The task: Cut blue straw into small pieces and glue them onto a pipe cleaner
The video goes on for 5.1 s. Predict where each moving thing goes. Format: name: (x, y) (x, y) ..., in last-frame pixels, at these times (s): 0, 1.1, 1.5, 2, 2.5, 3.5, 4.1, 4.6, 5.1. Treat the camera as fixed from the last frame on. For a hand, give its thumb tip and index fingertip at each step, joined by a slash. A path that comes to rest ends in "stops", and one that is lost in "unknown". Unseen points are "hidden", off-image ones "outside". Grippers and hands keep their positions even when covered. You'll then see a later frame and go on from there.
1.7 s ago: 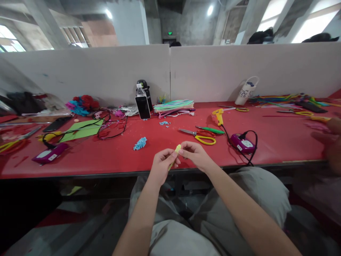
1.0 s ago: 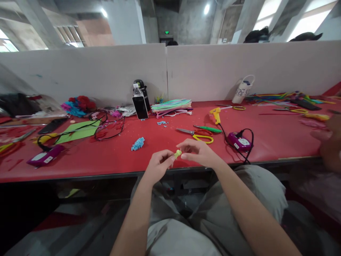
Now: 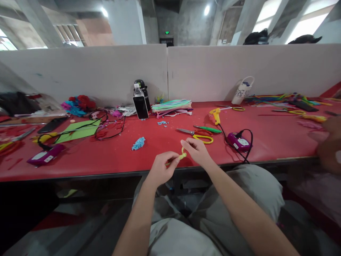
yellow pipe cleaner: (183, 155) (180, 148) (182, 153) (179, 143) (175, 143) (171, 142) (173, 142) (176, 144) (174, 142)
left hand: (178, 158)/(180, 160) (170, 156)/(172, 158) (175, 161)/(177, 164) (175, 155)/(175, 160) (175, 151)/(175, 150) (177, 151)/(178, 154) (176, 151)/(174, 159) (174, 150)/(173, 155) (170, 147)/(169, 146)
right hand: (183, 142)/(189, 151) (202, 130)/(207, 139) (202, 130)/(208, 139) (197, 130)/(192, 137) (176, 151)/(176, 153) (179, 145)/(178, 146) (178, 147)/(178, 149) (180, 147)/(183, 151) (176, 148)/(177, 151)

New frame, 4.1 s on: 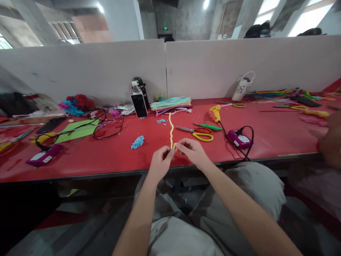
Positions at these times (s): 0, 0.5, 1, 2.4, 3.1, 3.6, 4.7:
left hand: (175, 150)/(173, 158) (173, 149)/(173, 153) (169, 146)/(168, 144) (168, 145)/(170, 147) (167, 144)/(167, 149) (169, 145)/(169, 151) (168, 144)/(169, 148)
right hand: (177, 145)/(177, 147) (179, 146)/(182, 150) (175, 147)/(176, 150) (176, 150)/(171, 146) (176, 151)/(171, 144) (176, 150)/(172, 147) (176, 150)/(173, 150)

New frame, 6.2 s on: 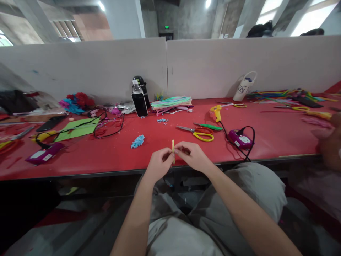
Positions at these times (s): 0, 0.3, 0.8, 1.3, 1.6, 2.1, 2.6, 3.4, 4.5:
yellow pipe cleaner: (173, 149) (170, 146) (170, 146) (172, 153) (175, 156) (176, 157) (178, 154) (175, 158) (179, 153)
left hand: (175, 154)/(174, 160) (172, 149)/(173, 155) (171, 146)/(173, 150) (174, 153)/(176, 156) (177, 160)/(177, 165) (176, 157)/(176, 163) (177, 157)/(182, 157) (175, 157)/(177, 167) (178, 154)/(177, 162)
right hand: (176, 151)/(175, 153) (176, 151)/(174, 152) (176, 151)/(171, 147) (178, 153)/(173, 154) (178, 155)/(175, 157) (179, 157)/(183, 162) (180, 154)/(183, 159) (179, 156)/(180, 160) (180, 150)/(184, 156)

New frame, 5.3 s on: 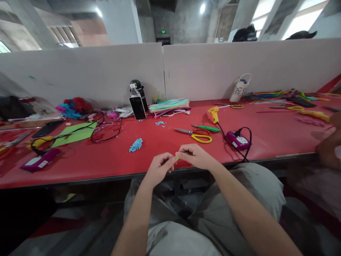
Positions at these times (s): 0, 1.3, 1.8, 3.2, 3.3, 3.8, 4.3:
left hand: (176, 158)/(174, 166) (171, 153)/(172, 160) (173, 157)/(173, 167) (173, 156)/(175, 160) (173, 155)/(175, 158) (175, 160)/(177, 165) (171, 157)/(174, 159)
right hand: (177, 155)/(182, 160) (177, 158)/(174, 161) (179, 160)/(181, 165) (179, 157)/(178, 161) (179, 158)/(180, 162) (180, 160)/(182, 163) (179, 164)/(186, 168)

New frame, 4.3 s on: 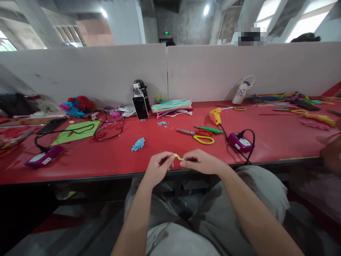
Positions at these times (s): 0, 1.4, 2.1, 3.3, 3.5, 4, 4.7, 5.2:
yellow pipe cleaner: (178, 157) (173, 155) (177, 157) (173, 153) (172, 152) (174, 154) (170, 152) (170, 153)
left hand: (174, 157)/(176, 159) (171, 155)/(172, 160) (175, 157)/(176, 157) (168, 151)/(168, 154) (166, 150)/(167, 154) (166, 152)/(168, 154) (162, 149)/(163, 153) (159, 149)/(161, 151)
right hand: (181, 164)/(188, 169) (176, 161)/(172, 155) (178, 160)/(178, 161) (177, 156)/(176, 157) (180, 154)/(175, 154) (178, 155)/(180, 161) (180, 154)/(175, 153) (177, 155)/(179, 160)

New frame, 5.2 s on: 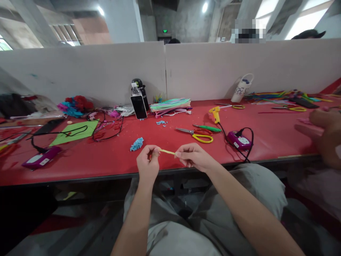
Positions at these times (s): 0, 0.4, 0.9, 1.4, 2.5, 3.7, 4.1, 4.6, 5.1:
yellow pipe cleaner: (168, 152) (167, 149) (168, 147) (167, 147) (173, 147) (173, 157) (174, 152) (174, 158) (177, 159)
left hand: (158, 148)/(159, 151) (155, 147)/(156, 150) (151, 146)/(154, 150) (150, 146)/(152, 148) (166, 146)/(167, 145) (174, 159)/(177, 163) (172, 154)/(174, 155) (175, 159)/(178, 163) (175, 161)/(177, 167)
right hand: (176, 154)/(177, 159) (177, 153)/(175, 154) (180, 145)/(182, 152) (179, 147)/(182, 156) (182, 145)/(180, 137) (177, 157)/(176, 158) (177, 152)/(177, 157) (178, 158)/(176, 159) (179, 153)/(179, 156)

